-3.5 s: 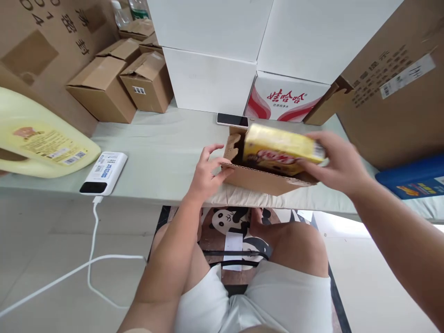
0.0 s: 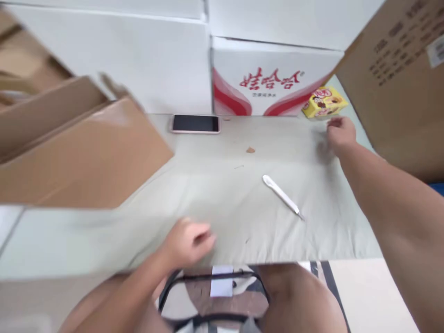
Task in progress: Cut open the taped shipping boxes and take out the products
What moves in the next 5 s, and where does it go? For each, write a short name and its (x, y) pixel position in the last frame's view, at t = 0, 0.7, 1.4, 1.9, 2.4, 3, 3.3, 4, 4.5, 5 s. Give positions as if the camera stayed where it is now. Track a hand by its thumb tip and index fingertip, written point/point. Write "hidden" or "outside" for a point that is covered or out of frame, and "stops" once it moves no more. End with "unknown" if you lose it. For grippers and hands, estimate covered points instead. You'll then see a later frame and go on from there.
open cardboard box with torn flaps: (80, 148) (90, 154) (363, 148) (364, 106) (336, 89) stops
taped cardboard box with barcode label: (28, 69) (28, 69) (28, 69) (28, 69) (28, 69) (28, 69) (34, 85) (156, 183) (208, 200) (202, 196)
left hand: (210, 238)/(192, 252) (94, 248)/(79, 271) (189, 240)/(169, 251) (219, 217)/(201, 227) (229, 209)/(211, 219) (144, 226)/(125, 244) (116, 234)/(103, 247) outside/(27, 221) (95, 204)/(125, 199) (110, 242)/(122, 203)

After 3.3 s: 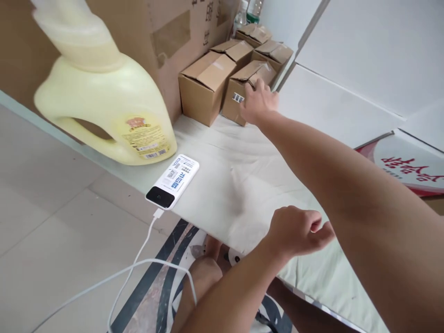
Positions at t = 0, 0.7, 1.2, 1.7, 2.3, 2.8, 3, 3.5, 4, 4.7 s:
taped cardboard box with barcode label: (246, 90) (327, 200) (345, 232) (349, 227) (403, 275) (417, 286) (417, 286) (431, 294) stops
white utility knife: (387, 266) (387, 266) (387, 266) (384, 258) outside outside outside outside outside outside
left hand: (331, 229)/(306, 231) (276, 185)/(270, 186) (356, 208)/(328, 205) (385, 243)/(349, 212) (407, 282)/(392, 252) (423, 298)/(401, 260) (422, 298)/(402, 260) (434, 308)/(410, 270) (435, 309)/(407, 268) (433, 306)/(404, 265)
right hand: (242, 98)/(247, 90) (398, 231)/(380, 204) (433, 282)/(390, 248) (392, 276)/(380, 262) outside outside outside outside outside outside

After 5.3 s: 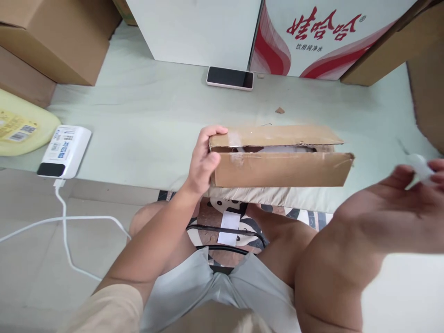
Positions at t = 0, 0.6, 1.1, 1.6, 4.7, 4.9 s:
taped cardboard box with barcode label: (279, 156) (221, 141) (251, 142) (240, 153) (245, 119) (245, 119)
white utility knife: (311, 173) (307, 159) (312, 153) stops
white Super Meal box: hidden (261, 146) (261, 146) (261, 146) (224, 115) (216, 114)
left hand: (217, 157)/(227, 136) (194, 108)/(174, 108) (221, 157)/(215, 129) (200, 157)/(209, 158) (149, 123)/(162, 122) (142, 124)/(153, 120)

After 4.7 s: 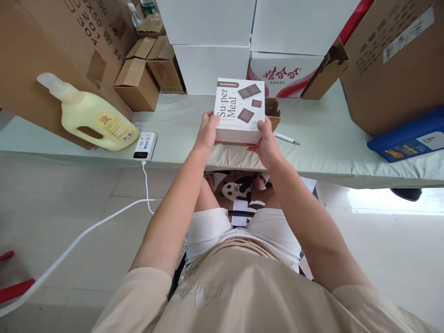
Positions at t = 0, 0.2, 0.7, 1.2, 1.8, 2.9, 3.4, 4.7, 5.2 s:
taped cardboard box with barcode label: (272, 114) (272, 114) (272, 114) (272, 114) (272, 114) (244, 141) (245, 140) (334, 117) (325, 82)
white Super Meal box: (240, 110) (239, 110) (321, 133) (318, 117) (316, 88) (315, 85) (315, 85) (315, 85) hidden
left hand: (218, 115)/(218, 116) (217, 115)/(216, 116) (214, 152)/(213, 149) (219, 144)/(218, 143) (217, 148)/(214, 146) (230, 150)/(230, 158) (230, 135)/(222, 130) (227, 141)/(226, 141) (228, 148)/(227, 145)
right hand: (258, 120)/(256, 114) (257, 121)/(256, 114) (331, 152)/(325, 143) (322, 124)/(329, 128) (311, 100)/(317, 101) (265, 153)/(271, 142) (268, 143)/(275, 133) (327, 131)/(356, 123) (313, 96)/(348, 81)

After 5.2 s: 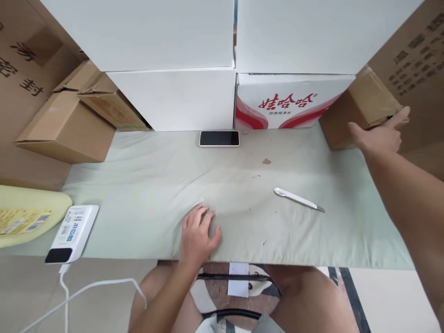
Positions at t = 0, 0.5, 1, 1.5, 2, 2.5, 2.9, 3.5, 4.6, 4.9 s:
taped cardboard box with barcode label: (359, 109) (345, 106) stops
white utility knife: (298, 199) (298, 199) (298, 199) (298, 199) (298, 199) (307, 197) (417, 265) (332, 250) (423, 282) (398, 266)
plain cardboard box with tape patch: (67, 128) (67, 128) (67, 128) (61, 145) (171, 206) (203, 198) (265, 209) (278, 212) (282, 213) (282, 213)
left hand: (215, 224)/(214, 216) (221, 232)/(218, 220) (208, 243)/(203, 229) (189, 234)/(191, 230) (136, 239)/(132, 213) (165, 219)/(152, 198) (237, 214)/(225, 188) (242, 211)/(236, 181) stops
right hand: (342, 131)/(405, 110) (274, 137)/(278, 125) (80, 168)/(61, 153) (86, 163)/(74, 146) (271, 209)/(273, 193) (309, 202)/(302, 195) outside/(434, 291) (343, 258)/(326, 267) outside/(418, 297) outside/(412, 280)

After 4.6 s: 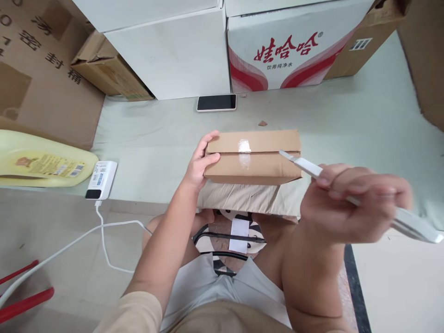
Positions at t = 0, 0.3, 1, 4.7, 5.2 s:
white utility knife: (361, 197) (348, 189) (294, 184) hidden hidden
plain cardboard box with tape patch: (253, 156) (253, 156) (253, 157) (283, 169) (274, 170)
small white and teal product box: hidden hidden hidden (265, 162) (247, 152)
left hand: (219, 155)/(217, 134) (219, 155)/(217, 133) (220, 156)/(218, 134) (253, 160)/(234, 152) (253, 164)/(223, 154)
right hand: (378, 181)/(339, 197) (363, 178)/(341, 187) (280, 177)/(274, 183) (338, 191)/(316, 168) (320, 195)/(304, 186)

